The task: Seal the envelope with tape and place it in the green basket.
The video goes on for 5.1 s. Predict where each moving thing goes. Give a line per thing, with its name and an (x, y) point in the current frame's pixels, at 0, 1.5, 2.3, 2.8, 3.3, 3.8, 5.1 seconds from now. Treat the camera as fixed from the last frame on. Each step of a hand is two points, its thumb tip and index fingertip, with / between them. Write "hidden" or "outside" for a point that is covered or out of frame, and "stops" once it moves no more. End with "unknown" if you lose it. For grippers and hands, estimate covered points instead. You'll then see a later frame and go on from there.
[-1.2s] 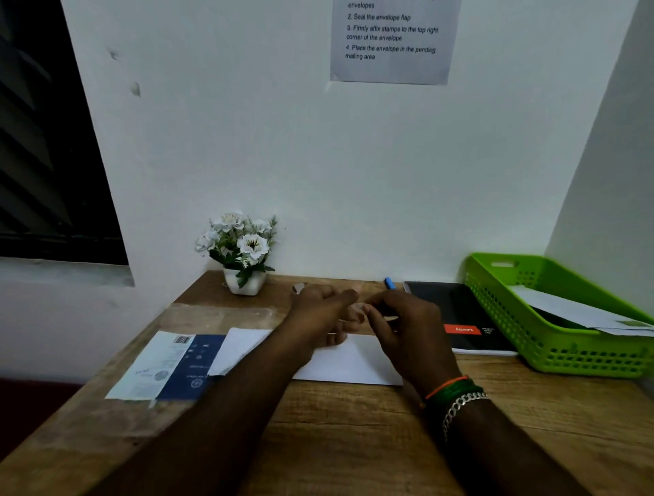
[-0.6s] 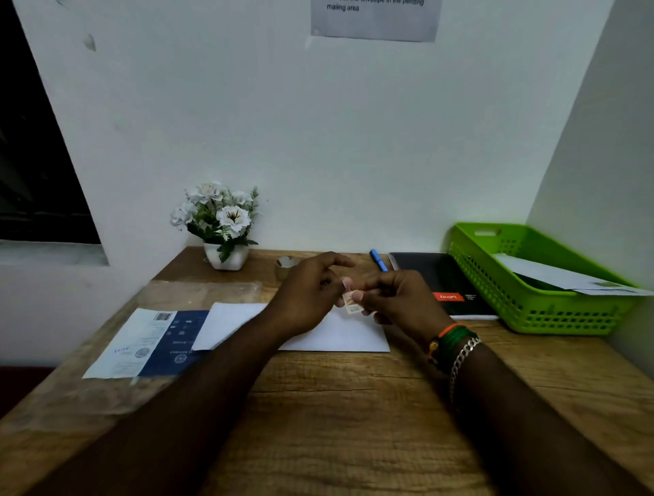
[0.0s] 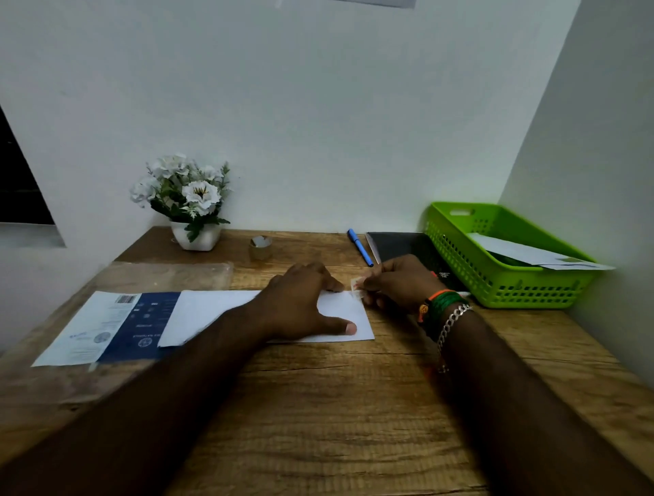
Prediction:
white envelope: (268, 316) (268, 316) (268, 316) (268, 316) (268, 316) (268, 316) (276, 296)
small postage stamp: (358, 286) (349, 298) (351, 300) (351, 300) (351, 300) (351, 300) (373, 283)
left hand: (357, 326)/(345, 286) (355, 327)/(346, 285) (354, 326)/(347, 288) (355, 326)/(345, 288) (355, 327)/(345, 289) (355, 328)/(344, 288) (181, 272)/(189, 260)
right hand: (360, 284)/(364, 291) (349, 295)/(354, 293) (373, 288)/(374, 288) (360, 298)/(366, 294) (344, 300)/(358, 299) (363, 287)/(370, 290) (363, 318)/(375, 306)

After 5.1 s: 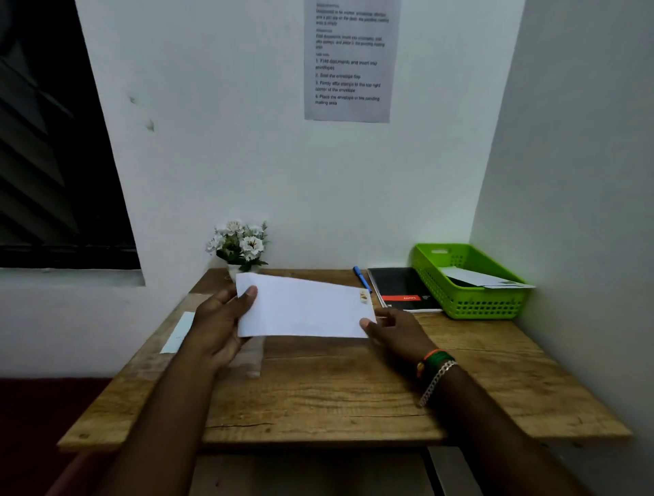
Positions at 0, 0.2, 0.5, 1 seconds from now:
white envelope: (305, 308) (336, 285) (454, 264) (510, 278)
small postage stamp: (364, 298) (405, 286) (538, 267) (553, 286)
left hand: (254, 292)/(256, 286) (276, 259)/(286, 252) (382, 239)/(384, 239) (468, 292)/(461, 280)
right hand: (360, 322)/(369, 316) (404, 315)/(403, 314) (528, 300)/(527, 296) (519, 285)/(521, 289)

